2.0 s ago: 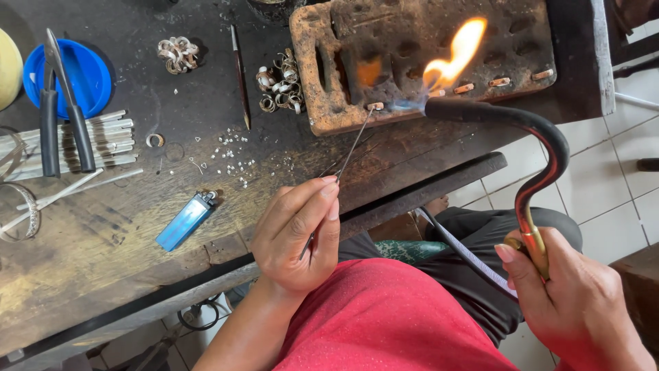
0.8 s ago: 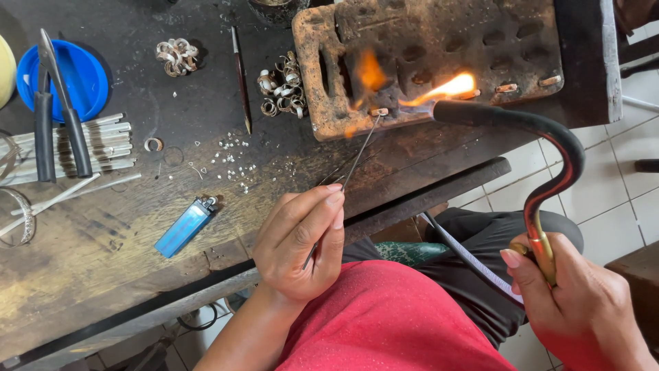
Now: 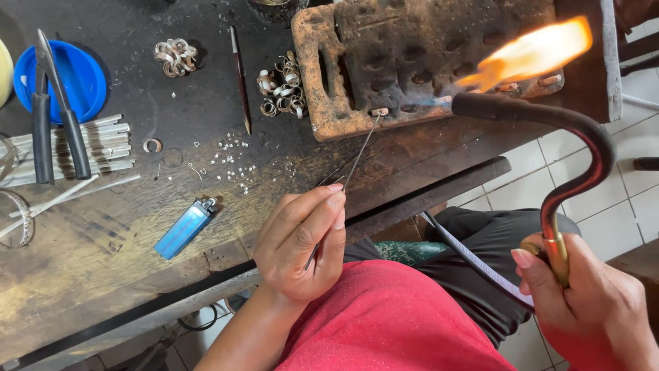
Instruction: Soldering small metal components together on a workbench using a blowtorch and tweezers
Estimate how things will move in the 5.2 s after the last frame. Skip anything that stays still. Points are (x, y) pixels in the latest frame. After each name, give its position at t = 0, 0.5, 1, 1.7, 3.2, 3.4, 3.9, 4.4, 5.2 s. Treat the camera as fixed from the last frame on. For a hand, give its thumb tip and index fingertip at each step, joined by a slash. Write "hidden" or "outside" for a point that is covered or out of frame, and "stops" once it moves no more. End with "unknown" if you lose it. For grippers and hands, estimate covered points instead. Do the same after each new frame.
curved-neck blowtorch with brass handle: (602, 158) (574, 166) (563, 166) (627, 156) (585, 162) (625, 164) (574, 165) (585, 164) (570, 165)
right hand: (525, 259)/(533, 256) (517, 264)/(523, 260) (512, 263)/(517, 260) (532, 260)/(535, 259) (521, 262)/(530, 259) (530, 264)/(537, 259) (513, 264)/(523, 260) stops

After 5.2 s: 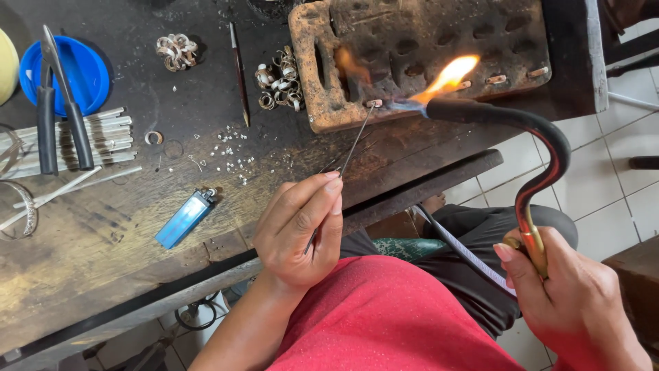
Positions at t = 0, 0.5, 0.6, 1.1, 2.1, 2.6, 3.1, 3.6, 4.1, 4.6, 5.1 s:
curved-neck blowtorch with brass handle: (559, 155) (558, 154) (566, 152) (562, 154) (562, 152) (576, 148) (616, 137) (547, 143) (538, 151) outside (550, 149)
right hand: (509, 254)/(516, 251) (505, 253)/(513, 248) (509, 252)/(516, 247) (508, 254)/(515, 249) (508, 252)/(517, 248) (513, 250)/(522, 245) (529, 244)/(537, 245) (512, 250)/(529, 255) (512, 249)/(540, 265) (549, 241)/(557, 248) (509, 251)/(538, 265)

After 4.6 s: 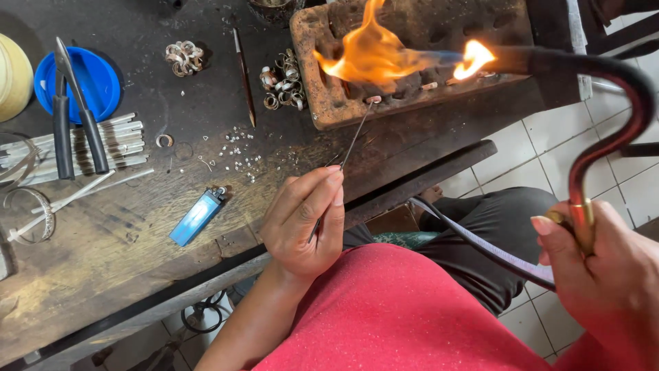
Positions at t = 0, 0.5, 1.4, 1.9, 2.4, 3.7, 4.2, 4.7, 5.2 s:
curved-neck blowtorch with brass handle: (643, 103) (540, 137) (587, 125) (536, 142) (537, 142) (544, 139) (571, 126) (535, 139) (545, 140)
right hand: (542, 222)/(550, 229) (506, 235)/(534, 247) (521, 227)/(533, 229) (504, 236)/(523, 241) (506, 236)/(522, 237) (507, 235)/(521, 235) (514, 227)/(525, 226) (505, 233)/(521, 236) (506, 236)/(524, 236)

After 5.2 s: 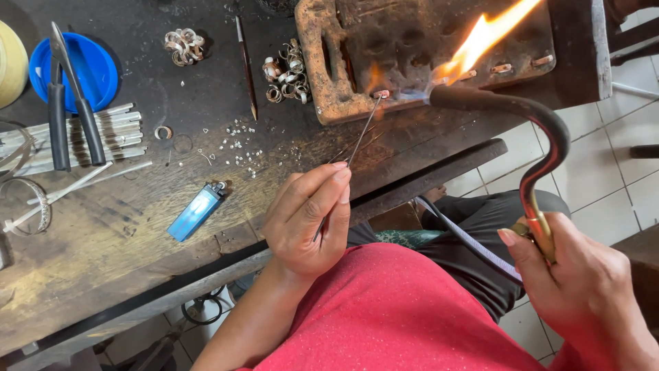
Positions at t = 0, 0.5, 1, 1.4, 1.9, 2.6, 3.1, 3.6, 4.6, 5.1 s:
curved-neck blowtorch with brass handle: (559, 140) (561, 136) (551, 138) (552, 139) (553, 142) (587, 133) (585, 132) (559, 139) stops
right hand: (514, 239)/(532, 239) (512, 237)/(530, 241) (508, 236)/(531, 244) (508, 236)/(531, 244) (510, 239)/(523, 236) (521, 235)/(533, 236) (518, 240)/(529, 235) (510, 238)/(518, 234) stops

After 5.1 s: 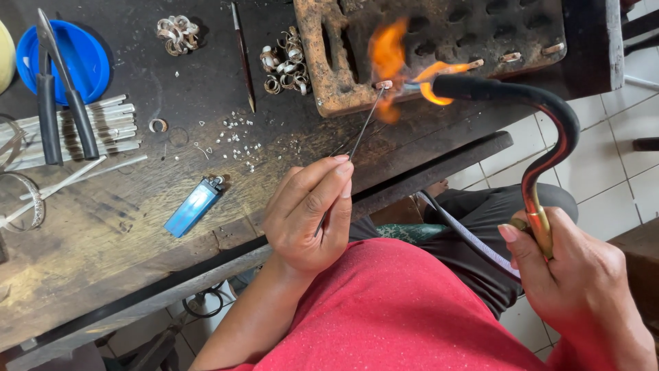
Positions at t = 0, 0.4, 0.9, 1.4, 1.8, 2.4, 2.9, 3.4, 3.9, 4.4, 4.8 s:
curved-neck blowtorch with brass handle: (568, 131) (566, 130) (576, 128) (645, 122) (645, 124) (646, 118) (641, 104) (637, 109) outside (644, 103) (633, 88)
thin metal soldering pick: (351, 156) (351, 155) (351, 155) (351, 155) (350, 156) (355, 159) (204, 132) (141, 106) (345, 167) (392, 148) (390, 143)
small silver ring: (383, 85) (383, 85) (383, 85) (383, 85) (383, 85) (383, 87) (234, 53) (177, 47) hidden hidden hidden
left hand: (345, 181)/(350, 170) (345, 181)/(350, 170) (345, 182)/(350, 169) (344, 183)/(350, 170) (344, 184)/(349, 172) (349, 184)/(354, 170) (197, 166)/(196, 149) (142, 110)/(135, 93) (324, 186)/(334, 173) (378, 175)/(387, 163) (379, 170)/(385, 155)
right hand: (513, 233)/(521, 227) (513, 233)/(522, 230) (514, 233)/(524, 230) (537, 221)/(541, 224) (534, 222)/(538, 225) (539, 219)/(541, 222) (552, 213)/(550, 223) (550, 214)/(548, 226) (580, 229)/(579, 226) (562, 230)/(569, 236) (568, 215)/(577, 226)

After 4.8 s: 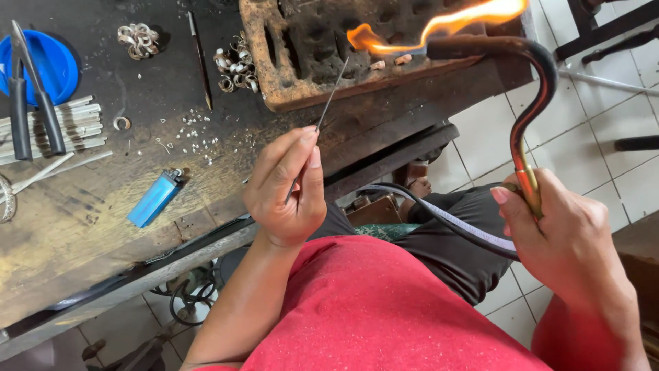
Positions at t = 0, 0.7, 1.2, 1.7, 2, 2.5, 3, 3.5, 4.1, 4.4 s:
curved-neck blowtorch with brass handle: (548, 74) (580, 44) (567, 38) (561, 76) (557, 90) (556, 97) (558, 98) (558, 95) (556, 98) (567, 94)
thin metal soldering pick: (318, 126) (300, 106) (296, 135) (319, 119) (328, 118) stops
left hand: (311, 151)/(313, 137) (295, 136)/(296, 122) (290, 163)/(295, 149) (309, 147)/(314, 133) (320, 141)/(323, 128) stops
right hand: (504, 195)/(514, 206) (553, 173)/(563, 181) (520, 185)/(526, 196) (511, 190)/(517, 198) (504, 193)/(512, 200) (500, 198)/(509, 205) (500, 197)/(508, 204) (500, 196)/(507, 202) (498, 196)/(509, 207) (502, 196)/(510, 201)

